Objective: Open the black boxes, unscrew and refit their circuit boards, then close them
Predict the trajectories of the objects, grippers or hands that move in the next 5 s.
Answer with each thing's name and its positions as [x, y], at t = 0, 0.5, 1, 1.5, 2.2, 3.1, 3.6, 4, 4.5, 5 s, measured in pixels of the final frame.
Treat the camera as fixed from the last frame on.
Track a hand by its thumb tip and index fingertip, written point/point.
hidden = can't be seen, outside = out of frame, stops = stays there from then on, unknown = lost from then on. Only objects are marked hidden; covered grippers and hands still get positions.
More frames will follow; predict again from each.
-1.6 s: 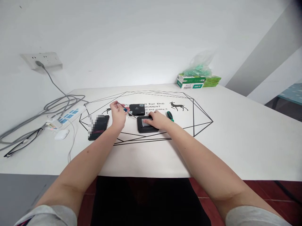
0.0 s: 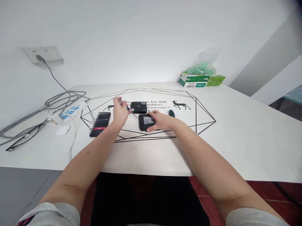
small red and blue screwdriver: [128, 109] [129, 108] [127, 107] [129, 109] [125, 111] [127, 117] [125, 117] stops
black box cover with metal plate: [148, 122] [145, 122] [145, 122] [145, 122] [146, 123] [151, 123] [148, 124] [149, 121] [156, 123] [156, 141]
black box shell: [146, 129] [143, 129] [142, 129] [142, 129] [144, 131] [149, 131] [148, 132] [151, 130] [146, 125] [150, 122]
left hand: [124, 102]/[122, 99] [126, 102]/[122, 98] [124, 101]/[122, 97] [127, 102]/[126, 96] [129, 109]/[120, 103] [132, 112]/[131, 107] [137, 122]/[138, 111] [147, 135]/[144, 109] [146, 132]/[145, 119] [144, 129]/[144, 116]
right hand: [146, 131]/[146, 115] [142, 131]/[143, 115] [141, 131]/[143, 115] [141, 131]/[143, 115] [146, 132]/[143, 115] [150, 134]/[148, 117] [145, 131]/[140, 118] [146, 127]/[144, 115] [154, 112]/[145, 115] [164, 153]/[164, 139]

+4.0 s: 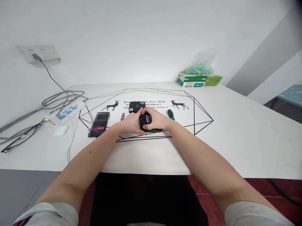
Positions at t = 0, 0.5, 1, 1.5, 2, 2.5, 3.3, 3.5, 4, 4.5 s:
green and black screwdriver: [171, 115] [171, 115] [171, 115] [171, 115] [171, 115] hidden hidden hidden hidden [175, 105]
black box cover with metal plate: [148, 121] [155, 123] [155, 141] [149, 139] stops
black box shell: [150, 129] [145, 125] [149, 122] [148, 122] [149, 124] [148, 123] [145, 119] stops
green circuit board: hidden [145, 123] [145, 123] [145, 122] [146, 125] [145, 117] [165, 117] [164, 119] [170, 125] [170, 125]
left hand: [146, 135]/[144, 108] [145, 132]/[144, 119] [143, 129]/[143, 116] [143, 127]/[143, 114] [143, 127]/[141, 119] [137, 113]/[142, 112] [142, 128]/[138, 121] [142, 127]/[137, 121] [142, 126]/[140, 116] [147, 131]/[148, 123]
right hand: [146, 127]/[143, 115] [153, 112]/[144, 115] [163, 153]/[163, 139] [149, 122]/[147, 120] [144, 121]/[141, 120] [148, 108]/[151, 109] [167, 110]/[165, 107] [167, 112]/[164, 111] [167, 113]/[169, 111] [172, 111]/[174, 102]

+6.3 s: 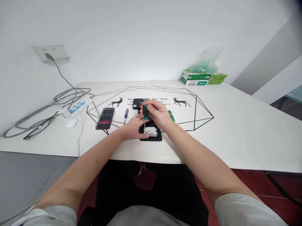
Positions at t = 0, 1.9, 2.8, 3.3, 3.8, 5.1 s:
green and black screwdriver: [146, 113] [148, 112] [149, 111] [147, 111] [148, 111] [149, 108]
right hand: [147, 106]/[142, 105] [146, 105]/[146, 103] [145, 105]/[146, 103] [146, 104]/[145, 101] [148, 102]/[145, 99] [145, 105]/[148, 97]

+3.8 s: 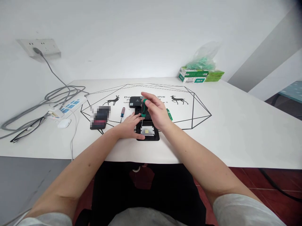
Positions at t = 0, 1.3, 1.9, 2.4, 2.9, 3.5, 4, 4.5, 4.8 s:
green and black screwdriver: [144, 109] [146, 106] [153, 99] [146, 106] [141, 112] [142, 112] [141, 117] [142, 115] [142, 114]
left hand: [143, 138]/[145, 119] [145, 134]/[144, 117] [133, 114]/[134, 114] [143, 135]/[144, 119] [142, 139]/[146, 123] stops
right hand: [144, 100]/[141, 97] [141, 104]/[144, 95] [150, 96]/[156, 90] [142, 104]/[144, 96] [137, 111]/[137, 104] [136, 113]/[138, 104] [143, 109]/[137, 111] [144, 105]/[139, 107] [146, 101]/[138, 106]

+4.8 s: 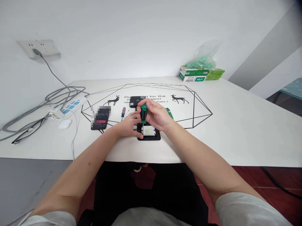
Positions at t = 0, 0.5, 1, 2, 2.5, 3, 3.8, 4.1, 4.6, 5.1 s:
green and black screwdriver: [143, 114] [143, 114] [144, 114] [144, 114] [144, 113] [144, 111] [146, 108] [149, 105] [155, 101] [155, 104]
left hand: [144, 139]/[146, 123] [144, 139]/[147, 123] [143, 139]/[147, 124] [144, 139]/[146, 124] [143, 139]/[147, 123] [143, 138]/[146, 124] [142, 138]/[146, 124] [143, 128]/[141, 128] [130, 113]/[133, 113] [143, 130]/[145, 117]
right hand: [147, 101]/[139, 105] [144, 104]/[139, 106] [143, 105]/[140, 105] [142, 107]/[140, 104] [140, 108]/[139, 103] [139, 107]/[137, 102] [144, 100]/[142, 98] [147, 97]/[148, 94] [154, 93]/[155, 91] [151, 95]/[153, 93]

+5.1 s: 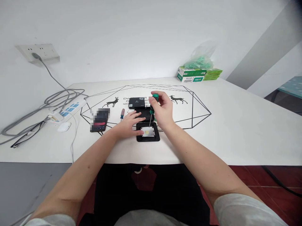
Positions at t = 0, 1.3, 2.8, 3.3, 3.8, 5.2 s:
green and black screwdriver: [153, 105] [153, 107] [154, 114] [153, 112] stops
left hand: [143, 132]/[144, 118] [143, 140]/[141, 130] stops
right hand: [149, 97]/[151, 95] [149, 104]/[148, 102] [156, 101]/[151, 108] [155, 100]/[152, 106] [156, 98]/[152, 105] [155, 94]/[151, 103]

